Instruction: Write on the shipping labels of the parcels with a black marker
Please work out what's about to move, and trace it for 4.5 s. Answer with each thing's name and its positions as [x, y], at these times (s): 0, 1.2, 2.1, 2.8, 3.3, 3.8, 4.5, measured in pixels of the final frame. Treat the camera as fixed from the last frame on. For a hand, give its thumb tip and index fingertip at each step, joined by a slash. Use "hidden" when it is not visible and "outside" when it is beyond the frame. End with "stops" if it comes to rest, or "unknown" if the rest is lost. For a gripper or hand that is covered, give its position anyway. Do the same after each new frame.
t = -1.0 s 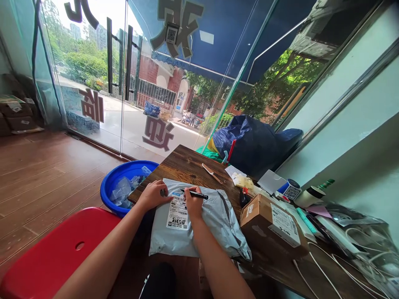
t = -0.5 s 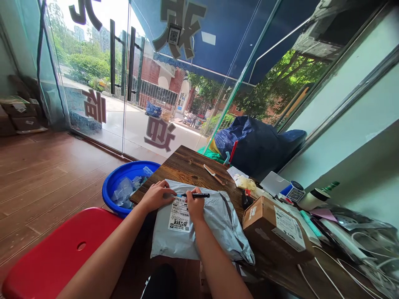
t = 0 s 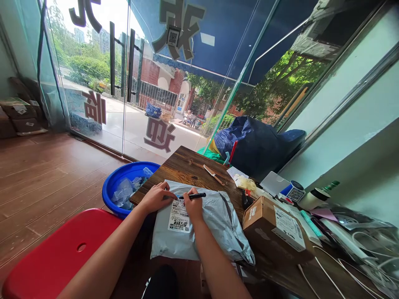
black marker: [193, 196] [193, 195] [194, 196] [196, 195] [195, 195] [198, 195] [201, 196]
right hand: [186, 191]/[188, 196] [187, 192]/[190, 198] [188, 192]/[191, 197] [190, 191]/[192, 197] [191, 192]/[192, 197] [192, 192]/[193, 197] [195, 186]/[195, 191]

